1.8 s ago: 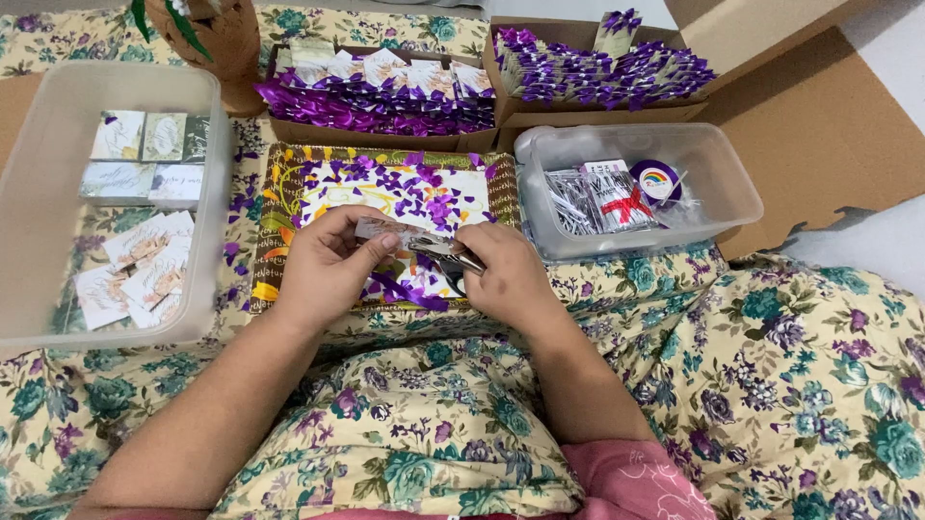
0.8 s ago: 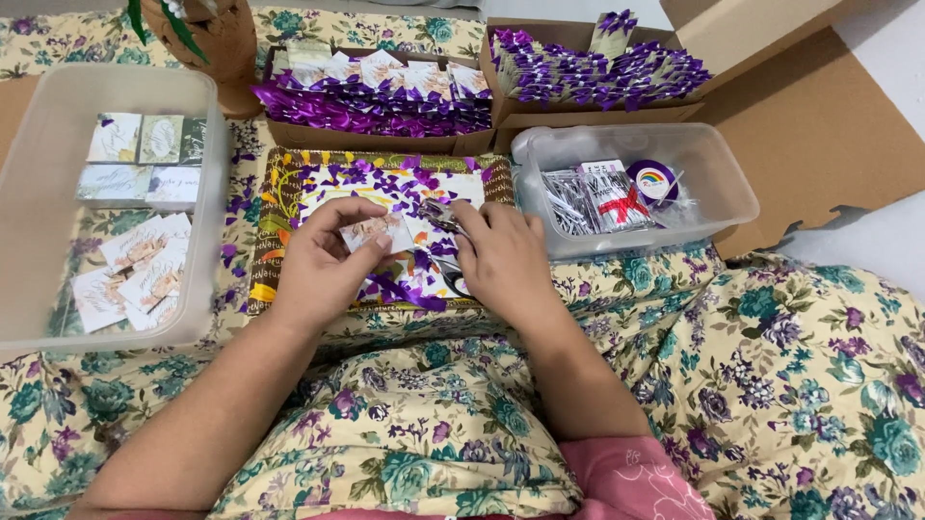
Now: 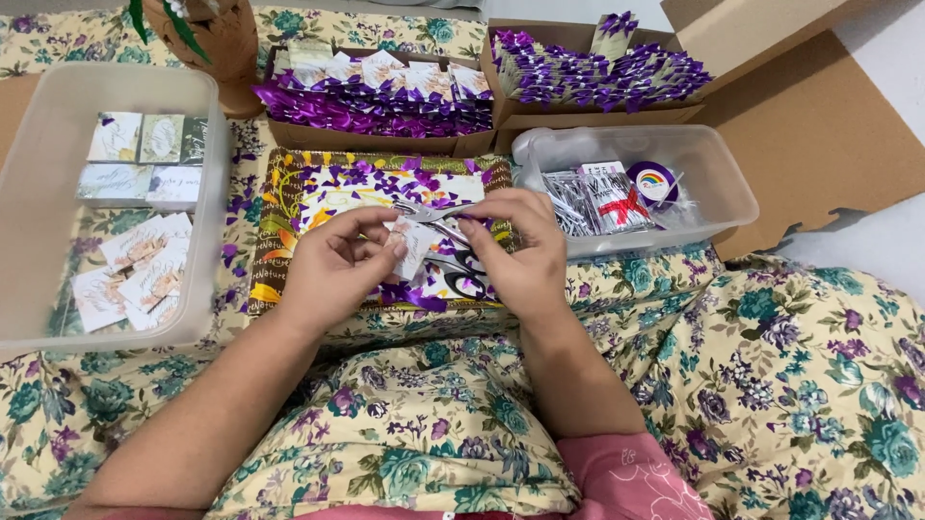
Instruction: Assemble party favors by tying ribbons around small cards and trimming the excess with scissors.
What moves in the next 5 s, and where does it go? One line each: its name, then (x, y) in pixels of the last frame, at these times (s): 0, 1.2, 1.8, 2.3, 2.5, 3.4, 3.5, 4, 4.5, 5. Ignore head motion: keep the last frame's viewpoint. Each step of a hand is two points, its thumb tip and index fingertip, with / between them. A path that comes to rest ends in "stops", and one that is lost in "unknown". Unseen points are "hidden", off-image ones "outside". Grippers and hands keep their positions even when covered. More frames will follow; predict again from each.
small white printed card: (409, 247) (416, 260) (404, 272) (404, 280) (405, 283) (408, 289) stops
small purple ribbon bow: hidden (414, 234) (417, 251) (417, 259) (412, 255) stops
left hand: (398, 251)/(394, 219) (402, 258)/(405, 238) (399, 248)/(398, 242) (401, 258)/(401, 251) (400, 259)/(402, 253) (403, 264)/(404, 259) stops
right hand: (462, 221)/(466, 216) (422, 235)/(425, 216) (435, 244)/(423, 235) (422, 258)/(433, 211) (414, 260)/(418, 224) (422, 257)/(409, 253) (417, 259)/(406, 251) (410, 257)/(405, 240) (415, 265)/(412, 250) (415, 261)/(409, 252)

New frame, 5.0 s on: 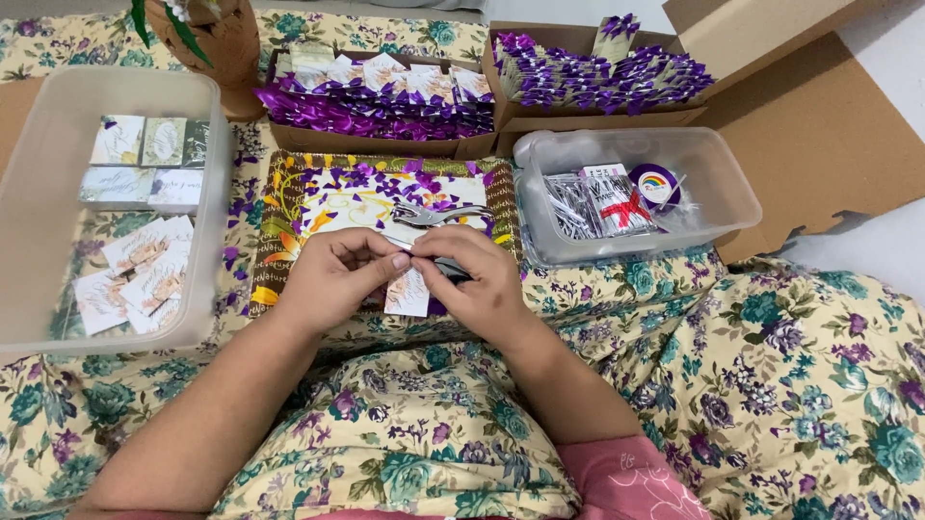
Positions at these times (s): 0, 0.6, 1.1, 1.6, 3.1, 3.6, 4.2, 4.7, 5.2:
small purple ribbon bow: (408, 256) (407, 255) (413, 257) (423, 263) (429, 276) (418, 264) (427, 264) (415, 256) (414, 257)
left hand: (404, 262)/(405, 261) (403, 261)/(405, 259) (408, 264)/(409, 258) (409, 262)/(410, 253) (413, 282)/(416, 276) (416, 273)/(416, 258) stops
right hand: (417, 260)/(411, 250) (416, 259)/(410, 255) (423, 257)/(424, 243) (430, 256)/(426, 232) (451, 247)/(441, 249) (427, 264)/(424, 254) (441, 247)/(430, 228) (424, 266)/(423, 254) (420, 260)/(418, 250)

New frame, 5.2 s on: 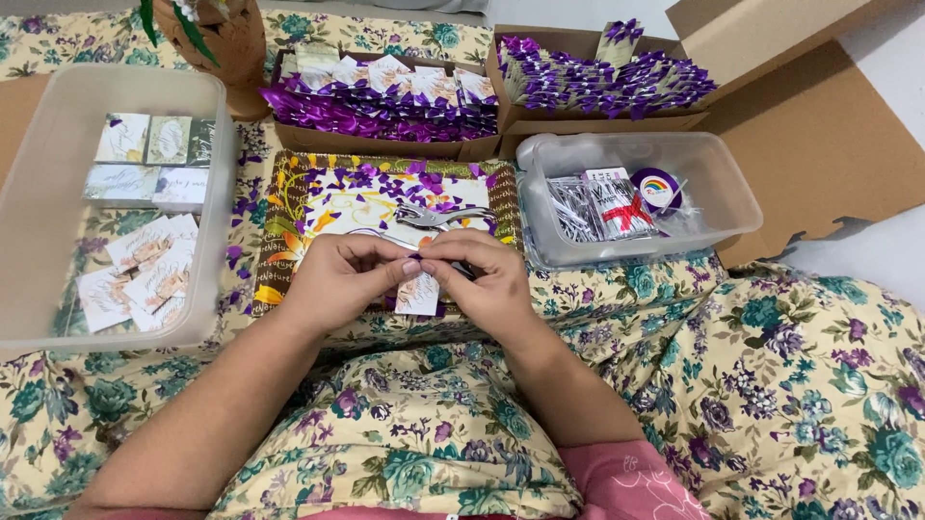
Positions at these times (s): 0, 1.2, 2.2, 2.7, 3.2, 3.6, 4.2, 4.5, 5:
small purple ribbon bow: (416, 259) (417, 260) (430, 270) (437, 283) (430, 277) (421, 267) (421, 263) (418, 266) (425, 270)
left hand: (413, 270)/(416, 259) (413, 267)/(414, 256) (416, 274)/(417, 259) (424, 286)/(428, 273) (419, 286)/(422, 271) (415, 278)/(416, 264) (411, 274)/(412, 258) (408, 274)/(411, 260) (415, 278)/(414, 264)
right hand: (422, 262)/(421, 251) (427, 267)/(426, 261) (442, 260)/(437, 238) (434, 268)/(437, 243) (439, 264)/(463, 259) (429, 274)/(429, 254) (428, 266)/(425, 256) (426, 269)/(416, 268) (436, 266)/(423, 262)

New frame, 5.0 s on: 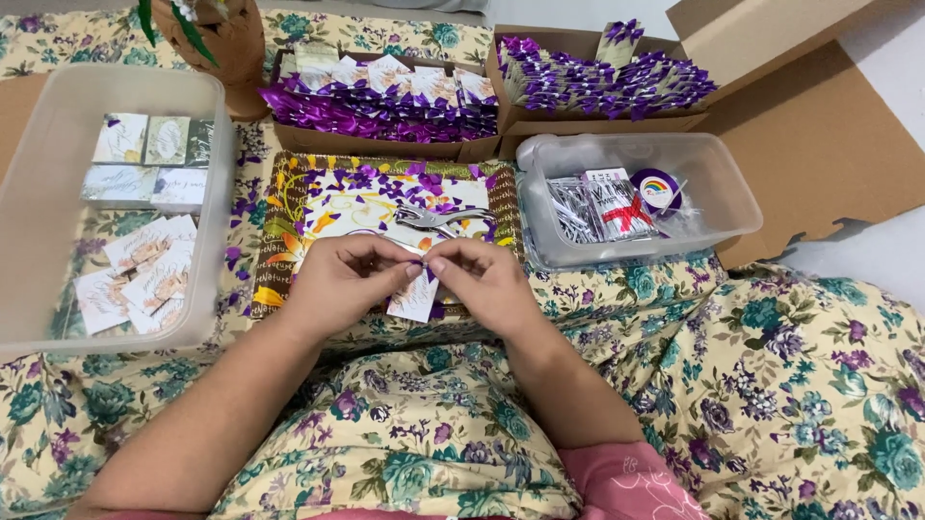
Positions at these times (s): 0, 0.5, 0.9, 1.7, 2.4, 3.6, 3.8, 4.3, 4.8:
small white printed card: (413, 298) (413, 300) (418, 300) (426, 296) (419, 294) (421, 289) (420, 290) (421, 292) (427, 275)
small purple ribbon bow: (425, 269) (422, 268) (420, 267) (420, 267) (426, 265) (426, 258) (420, 262) (421, 266) (436, 251)
right hand: (436, 265)/(423, 261) (431, 275)/(421, 268) (431, 274)/(423, 267) (435, 269)/(432, 266) (432, 280)/(426, 274) (435, 272)/(431, 255) (435, 268)/(429, 259) (431, 268)/(428, 263) (461, 237)/(446, 236)

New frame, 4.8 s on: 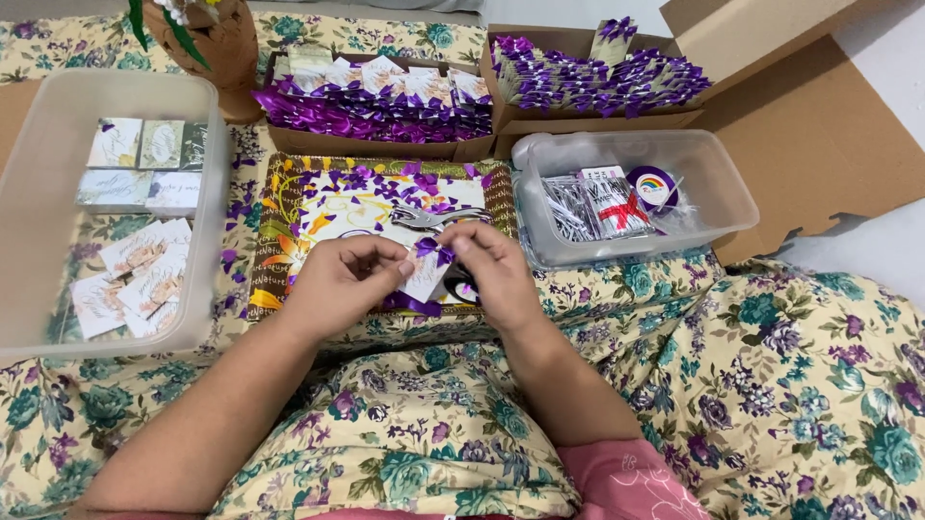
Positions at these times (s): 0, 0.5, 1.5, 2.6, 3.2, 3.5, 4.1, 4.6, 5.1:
purple ribbon spool with rainbow label: (357, 237) (357, 237) (357, 237) hidden (370, 266) (389, 253) (350, 234) (334, 238) (342, 251)
length of purple satin ribbon: (418, 305) (418, 305) (418, 305) (418, 305) (382, 275) (414, 254) (412, 235) (473, 232) (442, 262)
left hand: (403, 271)/(409, 262) (394, 259)/(405, 259) (399, 255)/(414, 263) (357, 227)/(387, 234) (362, 246)/(381, 215) (399, 275)/(410, 213) (344, 245)/(368, 205) (318, 240)/(334, 208) (420, 281)/(445, 209)
right hand: (456, 236)/(441, 235) (453, 248)/(433, 251) (478, 90)/(467, 102) (443, 129)/(428, 113) (399, 283)/(395, 280) (425, 253)/(421, 254) (472, 253)/(470, 242) (517, 228)/(513, 213) (435, 286)/(434, 269)

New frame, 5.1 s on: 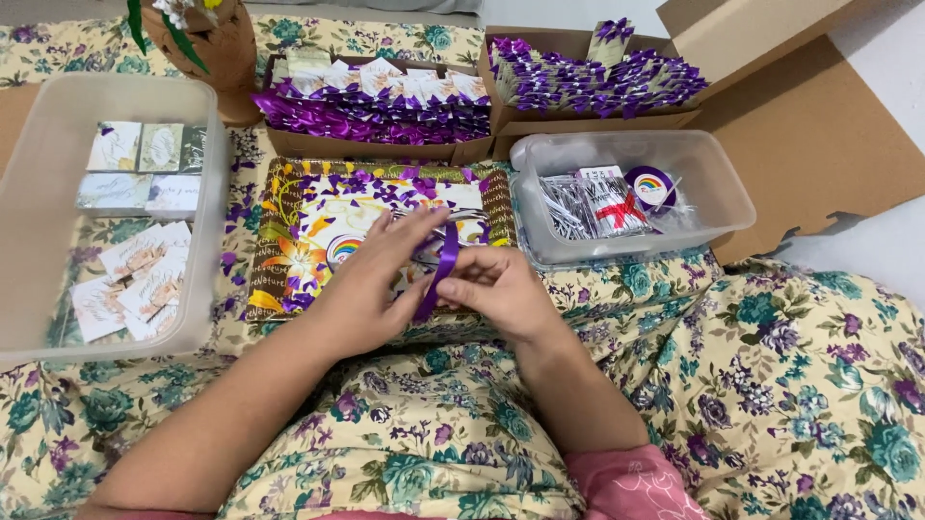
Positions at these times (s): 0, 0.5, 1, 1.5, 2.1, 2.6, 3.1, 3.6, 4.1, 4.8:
left hand: (422, 282)/(447, 211) (432, 266)/(438, 199) (437, 270)/(445, 262) (423, 281)/(441, 277) (439, 291)/(441, 275) (444, 305)/(441, 270) (432, 286)/(439, 271) (422, 284)/(437, 231) (438, 290)/(442, 236) (438, 295)/(448, 249)
right hand: (437, 287)/(435, 270) (436, 295)/(436, 291) (455, 268)/(455, 262) (456, 245)/(461, 241) (459, 244)/(458, 250) (458, 242)/(457, 252) (456, 245)/(454, 238) (464, 240)/(467, 240) (464, 240)/(456, 238) (462, 243)/(459, 249)

